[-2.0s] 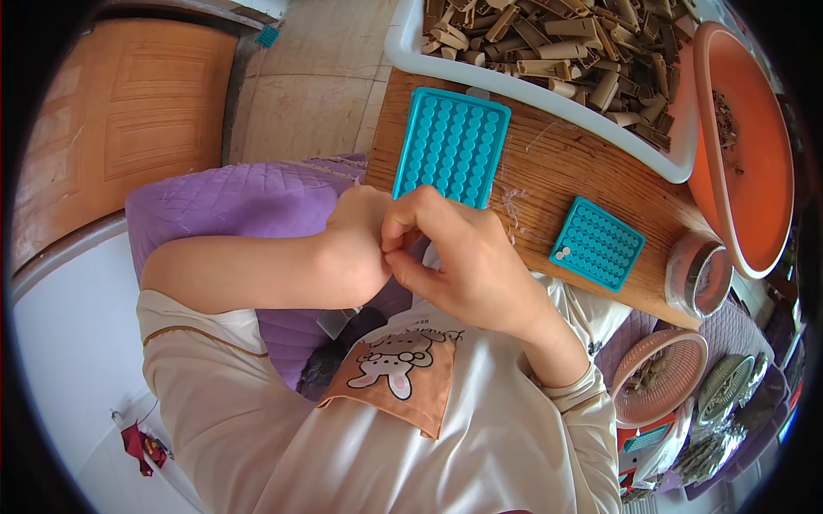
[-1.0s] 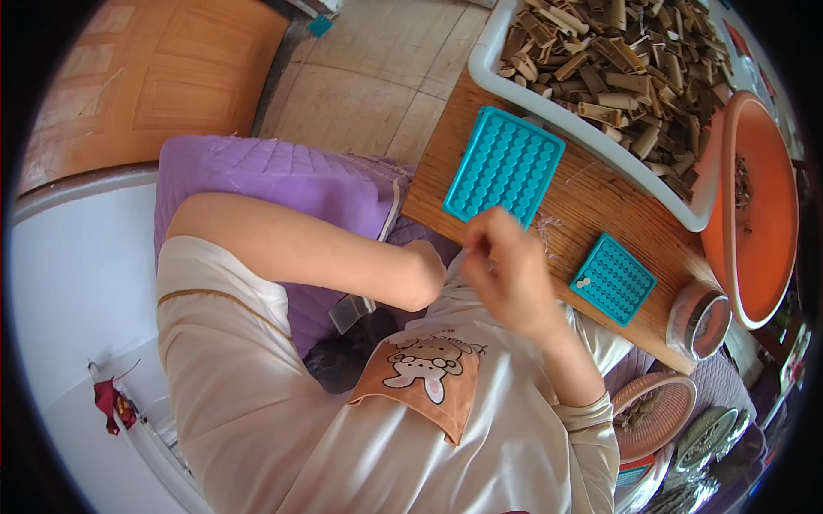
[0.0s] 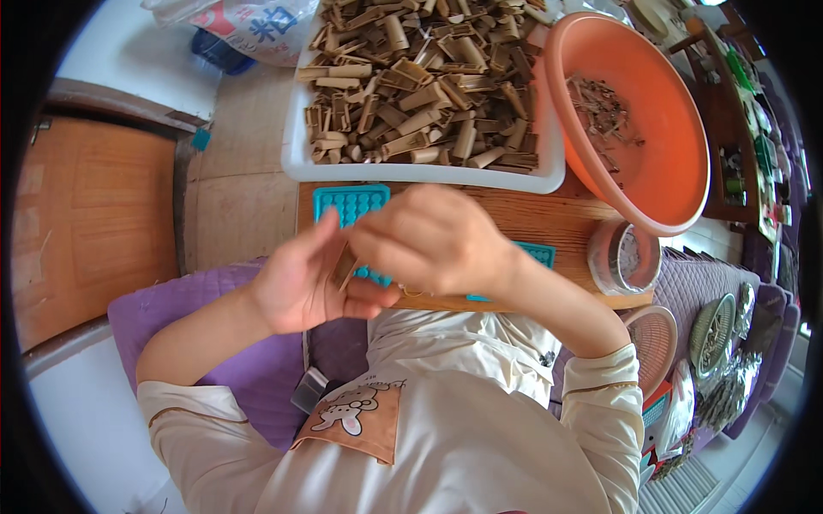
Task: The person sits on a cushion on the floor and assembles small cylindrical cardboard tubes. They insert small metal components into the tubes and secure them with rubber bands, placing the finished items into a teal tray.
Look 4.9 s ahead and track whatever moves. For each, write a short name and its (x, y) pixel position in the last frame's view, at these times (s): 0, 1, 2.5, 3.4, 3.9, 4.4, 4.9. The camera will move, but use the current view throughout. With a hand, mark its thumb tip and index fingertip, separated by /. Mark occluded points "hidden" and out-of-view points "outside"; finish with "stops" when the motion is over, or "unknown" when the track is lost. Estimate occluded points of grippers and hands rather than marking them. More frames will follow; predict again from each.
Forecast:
tan half-cylinder shell: (345, 266) (352, 280) (368, 300) (378, 280) (368, 260) (370, 247) (382, 258)
LED wire bundle with metal contact: hidden hidden (407, 308) (391, 287) (372, 258) (371, 242) (382, 264)
left hand: (330, 211)/(378, 242) (360, 246)/(379, 282) (397, 321)/(406, 293) (387, 304)/(390, 254) (370, 260)/(381, 225) (357, 230)/(382, 208) (382, 270)/(395, 244)
right hand: (383, 255)/(367, 236) (643, 131)/(641, 129) (408, 329)/(423, 306) (397, 299)/(408, 292) (390, 284)/(391, 270) (385, 270)/(404, 235) (368, 270)/(391, 245)

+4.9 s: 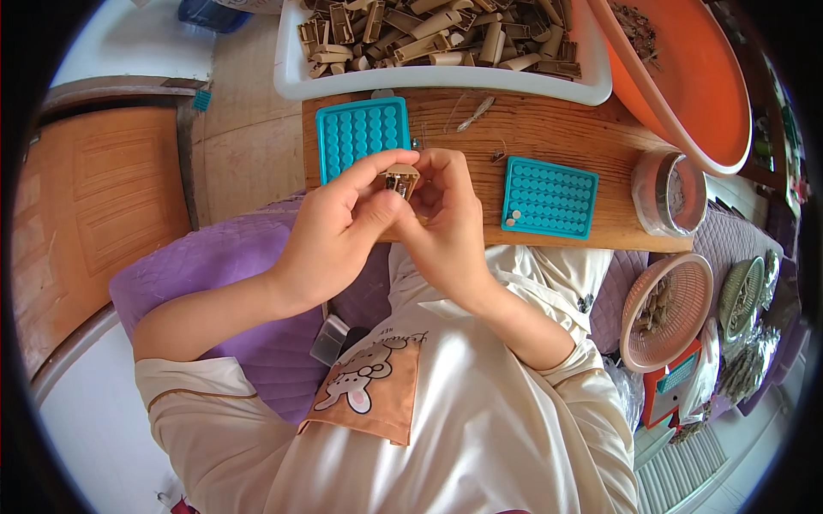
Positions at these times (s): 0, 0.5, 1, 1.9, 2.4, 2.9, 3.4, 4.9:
tan half-cylinder shell: (400, 181) (415, 231) (425, 238) (409, 233) (415, 236) (425, 241) (421, 253) (423, 351)
empty teal battery tray: (549, 198) (549, 198) (549, 198) (549, 198) (549, 198) (549, 198) (549, 198) (359, 164)
LED wire bundle with metal contact: (400, 188) (418, 219) (424, 233) hidden hidden hidden hidden hidden
silver button battery: (516, 215) (518, 214) (468, 244) hidden hidden hidden hidden hidden
silver button battery: (511, 222) (511, 222) (511, 222) (511, 222) (511, 222) (432, 246) hidden hidden
left hand: (401, 194)/(415, 163) (421, 229)/(435, 201) (428, 254)/(440, 215) (410, 229)/(431, 210) (416, 234)/(434, 213) (423, 258)/(434, 224) (415, 266)/(438, 254) (425, 370)/(445, 354)
right hand: (384, 198)/(410, 166) (526, 218)/(527, 202) (470, 242)/(487, 230) (499, 226)/(505, 212) (516, 224)/(520, 201) (434, 249)/(449, 241) (513, 241)/(532, 187) (390, 213)/(385, 167)

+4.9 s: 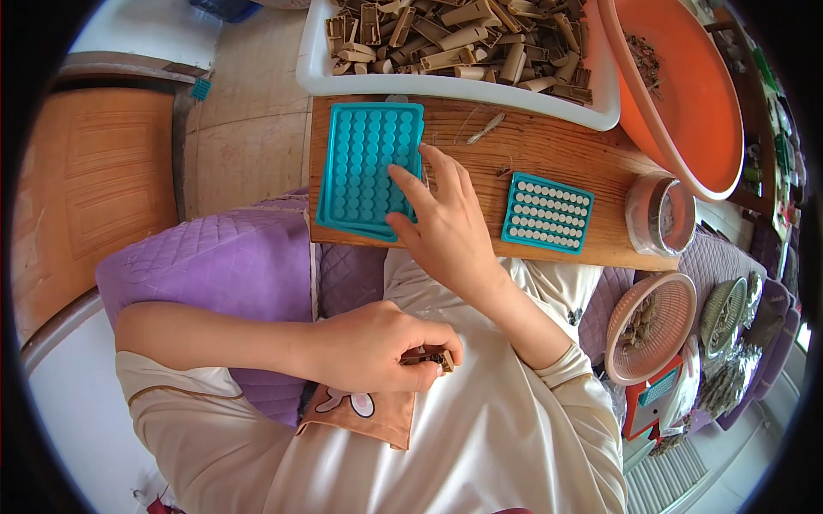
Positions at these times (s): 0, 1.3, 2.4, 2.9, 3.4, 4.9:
tan half-cylinder shell: (431, 357) (427, 351) (422, 344) (423, 337) (423, 342) (433, 321)
empty teal battery tray: (373, 167) (350, 168) (370, 155) (385, 165) (371, 153) (370, 149)
left hand: (433, 376)/(452, 360) (430, 365)/(445, 352) (423, 363)/(442, 346) (423, 353)/(442, 340) (424, 357)/(439, 344) (426, 333)/(444, 325)
right hand: (398, 219)/(400, 172) (352, 236)/(359, 178) (385, 179)/(385, 158) (418, 178)/(415, 148) (382, 179)/(388, 141) (451, 202)/(441, 176)

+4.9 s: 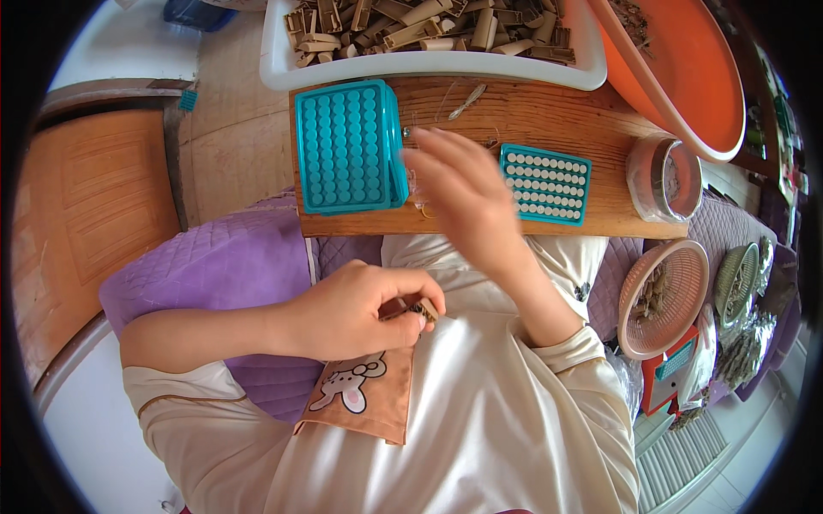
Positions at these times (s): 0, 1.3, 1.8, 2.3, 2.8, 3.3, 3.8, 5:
tan half-cylinder shell: (422, 310) (417, 231) (413, 244) (396, 209) (387, 180) (352, 144) (353, 135) (417, 168)
tan half-cylinder shell: hidden hidden hidden hidden (508, 37) (486, 129) (414, 135) (415, 192)
LED wire bundle with metal contact: hidden hidden (386, 213) (371, 183) (349, 140) (315, 74) (307, 58) hidden
left hand: (415, 323)/(434, 313) (415, 250)/(430, 219) (404, 262)/(417, 239) (403, 208)/(421, 188) (390, 187)/(409, 154) (325, 150)/(357, 85) (361, 180)/(361, 91) (426, 223)/(421, 140)
right hand: (432, 183)/(415, 157) (428, 239)/(436, 230) (423, 257)/(421, 211) (384, 22)/(392, 23) (502, 57)/(514, 42) (470, 158)/(461, 122) (383, 180)/(390, 135) (359, 212)/(365, 177)

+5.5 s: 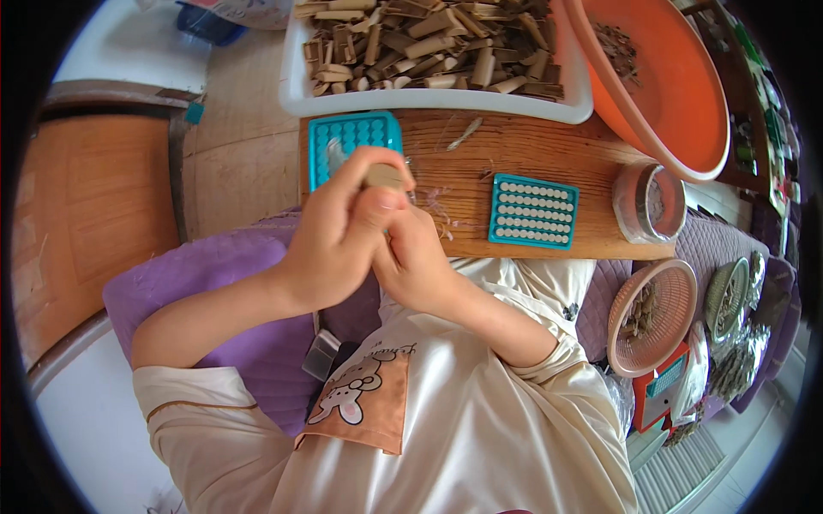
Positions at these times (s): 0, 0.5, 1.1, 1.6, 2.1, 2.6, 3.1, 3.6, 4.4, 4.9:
tan half-cylinder shell: (383, 176) (399, 227) (394, 213) (385, 190) (406, 227) (412, 240) (417, 257) (420, 275) (436, 252) (390, 295)
tan half-cylinder shell: (386, 184) (404, 231) (400, 214) (391, 190) (411, 228) (417, 241) (422, 259) (426, 277) (446, 254) (394, 299)
LED wire bundle with metal contact: (336, 157) (396, 267) (404, 260) (400, 261) (402, 277) (405, 289) hidden hidden (404, 161) (350, 221)
left hand: (397, 194)/(402, 174) (401, 211)/(427, 219) (379, 180)/(407, 186) (365, 162)/(402, 173) (392, 184)/(424, 187) (403, 203)/(432, 200) (410, 228)/(444, 220) (421, 273)/(449, 238) (421, 299)/(422, 266) (435, 369)/(442, 236)
right hand: (350, 235)/(358, 214) (659, 197)/(660, 188) (670, 196)/(670, 188) (507, 161)/(505, 166) (435, 195)/(442, 194) (432, 217)/(440, 215) (434, 247)/(446, 244) (447, 280)/(461, 276) (475, 217)/(408, 242) (381, 333)/(369, 297)

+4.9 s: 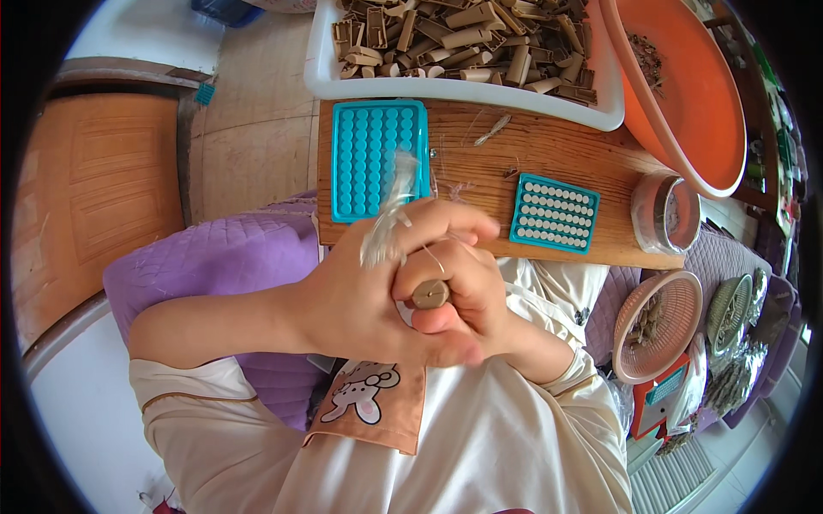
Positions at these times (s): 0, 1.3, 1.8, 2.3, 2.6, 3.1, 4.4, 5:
tan half-cylinder shell: (430, 294) (431, 238) (649, 269) hidden hidden hidden hidden hidden
tan half-cylinder shell: (433, 298) (438, 242) (653, 272) hidden hidden hidden hidden hidden
tan half-cylinder shell: hidden hidden hidden hidden hidden hidden outside (415, 63)
LED wire bundle with metal contact: (390, 212) (491, 187) (682, 301) hidden hidden hidden hidden hidden
LED wire bundle with metal contact: (492, 130) (492, 130) (492, 130) (492, 130) (492, 130) (492, 130) (476, 129) (471, 199)
left hand: (468, 372)/(480, 234) (457, 266)/(384, 234) (443, 297)/(413, 242) (405, 264)/(411, 241) (416, 242)/(428, 225) (412, 246)/(422, 225) (380, 96)/(389, 67) (384, 107)/(377, 71)
right hand: (422, 336)/(403, 294) (465, 221)/(424, 201) (648, 283)/(649, 269) (649, 253)/(660, 235) (532, 167)/(518, 156) (533, 158)/(517, 148) outside (399, 81)/(400, 39)

